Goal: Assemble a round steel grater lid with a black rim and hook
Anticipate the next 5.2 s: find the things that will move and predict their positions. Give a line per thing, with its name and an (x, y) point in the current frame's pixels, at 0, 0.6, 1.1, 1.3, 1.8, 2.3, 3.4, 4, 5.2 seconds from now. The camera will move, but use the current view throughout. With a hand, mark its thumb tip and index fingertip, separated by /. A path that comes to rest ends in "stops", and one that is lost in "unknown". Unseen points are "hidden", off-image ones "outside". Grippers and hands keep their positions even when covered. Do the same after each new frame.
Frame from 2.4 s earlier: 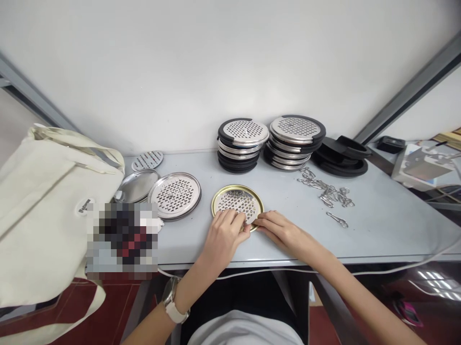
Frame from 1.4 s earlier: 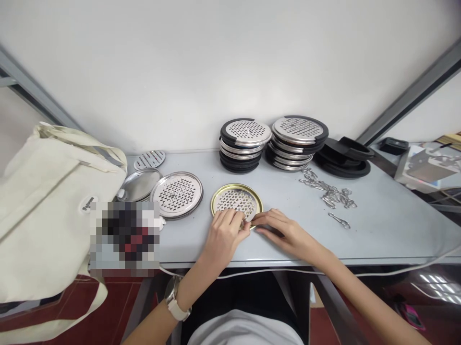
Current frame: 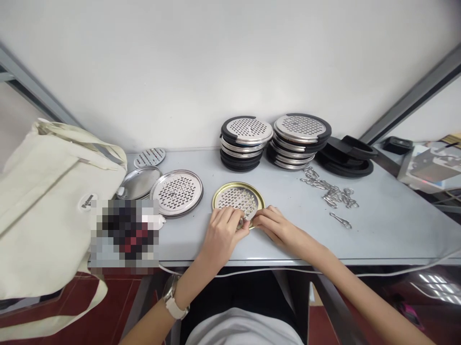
gold-rimmed round metal tray: (238, 203) (234, 203) (233, 204) (233, 205) (234, 206) (232, 209) stops
left hand: (245, 221)/(244, 222) (245, 219)/(245, 221) (245, 219)/(244, 221) (246, 220)/(244, 222) (249, 221)/(247, 223) (248, 223)/(246, 227) (246, 224)/(242, 229) (247, 224)/(245, 228) (219, 221)/(223, 224)
right hand: (260, 227)/(251, 229) (255, 213)/(263, 217) (251, 212)/(258, 214) (252, 212)/(257, 212) (255, 212)/(257, 210) (257, 216)/(263, 219) stops

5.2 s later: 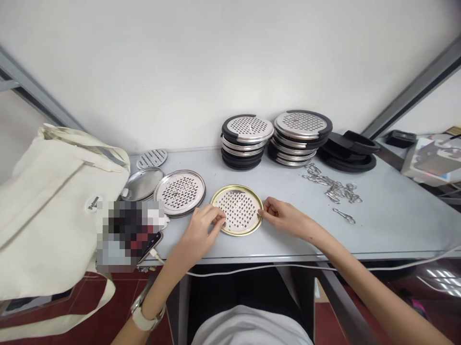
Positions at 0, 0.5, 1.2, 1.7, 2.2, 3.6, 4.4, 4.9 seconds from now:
left hand: (223, 219)/(227, 222) (235, 242)/(233, 231) (242, 242)/(245, 238) (242, 242)/(246, 240) (242, 241)/(247, 241) (242, 241)/(247, 241) (241, 240)/(247, 241) (243, 248)/(251, 242)
right hand: (260, 212)/(267, 216) (262, 210)/(266, 211) (257, 230)/(261, 224) (253, 228)/(262, 225) (255, 226)/(263, 224) (260, 237)/(249, 235) (255, 222)/(255, 219) (237, 223)/(232, 216)

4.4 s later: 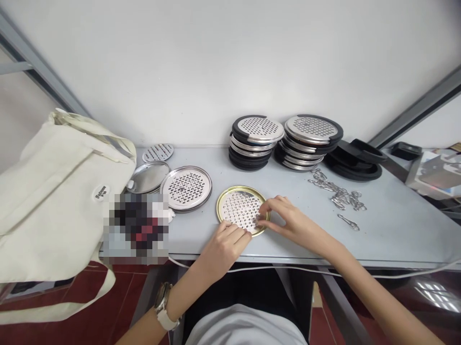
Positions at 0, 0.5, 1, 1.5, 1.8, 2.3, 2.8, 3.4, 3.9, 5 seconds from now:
left hand: (246, 238)/(251, 240) (249, 246)/(257, 241) (213, 210)/(211, 219) (225, 211)/(222, 218) (230, 216)/(225, 221) (231, 214)/(225, 221) (232, 213)/(226, 220) (232, 206)/(225, 211) (230, 208)/(224, 211) (228, 212)/(224, 211)
right hand: (261, 222)/(261, 219) (243, 221)/(239, 215) (223, 217)/(232, 211) (230, 221)/(233, 215) (236, 220)/(231, 211) (236, 218)/(229, 209) (236, 214)/(229, 203) (243, 230)/(234, 221) (245, 229)/(234, 221) (247, 228)/(234, 225)

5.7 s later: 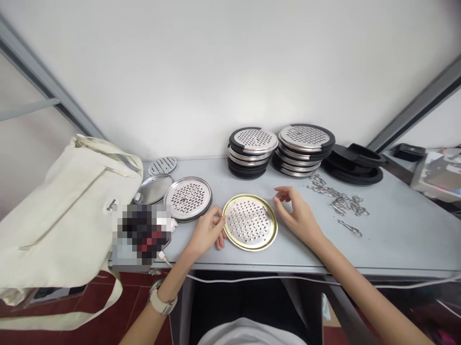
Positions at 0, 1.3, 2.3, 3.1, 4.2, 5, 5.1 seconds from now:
perforated round steel lid: (188, 198) (187, 197) (259, 210) (254, 213) stops
left hand: (228, 217)/(224, 222) (193, 218)/(194, 217) (227, 201)/(226, 203) (230, 207)/(229, 208) (234, 210)/(234, 206) stops
right hand: (275, 201)/(273, 193) (278, 198)/(280, 207) (286, 202)/(279, 212) (275, 200)/(278, 215) (274, 202)/(266, 202) (277, 201)/(274, 196) (292, 192)/(289, 190)

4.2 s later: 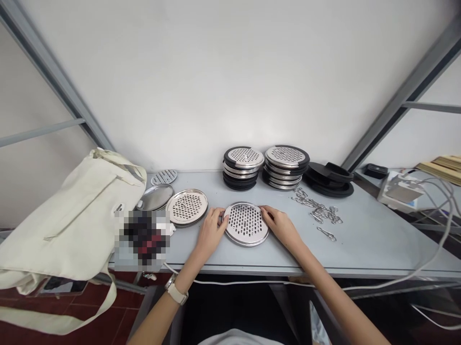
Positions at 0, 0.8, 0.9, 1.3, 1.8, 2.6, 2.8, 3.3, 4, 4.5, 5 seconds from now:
perforated round steel lid: (246, 222) (246, 222) (245, 223) (245, 223) (247, 225) (235, 229) (225, 229) (239, 228) (247, 227) stops
round black plastic holder with rim: (330, 172) (330, 172) (330, 172) (328, 173) (328, 174) (304, 193) (274, 216) (264, 227) stops
left hand: (227, 216)/(228, 213) (227, 217)/(226, 216) (227, 216)/(226, 216) (228, 218)/(226, 214) (234, 222)/(225, 213) (223, 219)/(219, 220) (208, 218)/(205, 221) (226, 225)/(220, 229) (237, 227)/(227, 223) (236, 218)/(228, 229) (237, 221)/(230, 233)
right hand: (263, 210)/(256, 211) (265, 209)/(263, 206) (276, 201)/(276, 200) (341, 176)/(342, 168) (339, 179)/(335, 178) (318, 222)/(311, 215) (291, 240)/(283, 234) (286, 248)/(277, 233) (272, 230)/(272, 208) (269, 230)/(269, 208) (269, 229)/(271, 203)

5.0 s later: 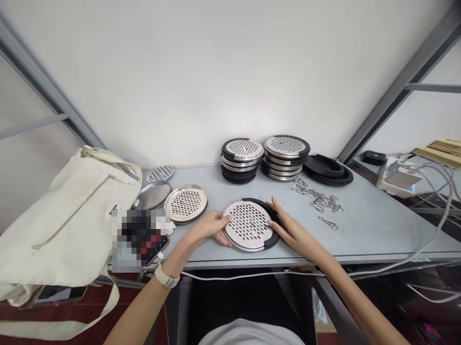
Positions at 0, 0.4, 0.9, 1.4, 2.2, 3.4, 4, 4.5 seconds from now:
perforated round steel lid: (248, 223) (248, 223) (246, 224) (243, 225) (241, 220) (242, 218) (243, 215) (241, 213)
round black plastic holder with rim: (267, 221) (266, 221) (266, 222) (263, 222) (261, 218) (261, 214) (262, 212) (260, 209)
left hand: (238, 215)/(232, 228) (238, 213)/(232, 226) (232, 216)/(229, 228) (238, 239)/(232, 259) (239, 232)/(236, 254) (241, 192)/(244, 195) (239, 189)/(240, 194) (239, 187)/(241, 192)
right hand: (270, 222)/(272, 196) (267, 223)/(268, 197) (265, 220)/(265, 194) (261, 215)/(260, 190) (255, 210)/(248, 190) (294, 189)/(294, 189) (277, 200)/(274, 197) (265, 215)/(253, 201)

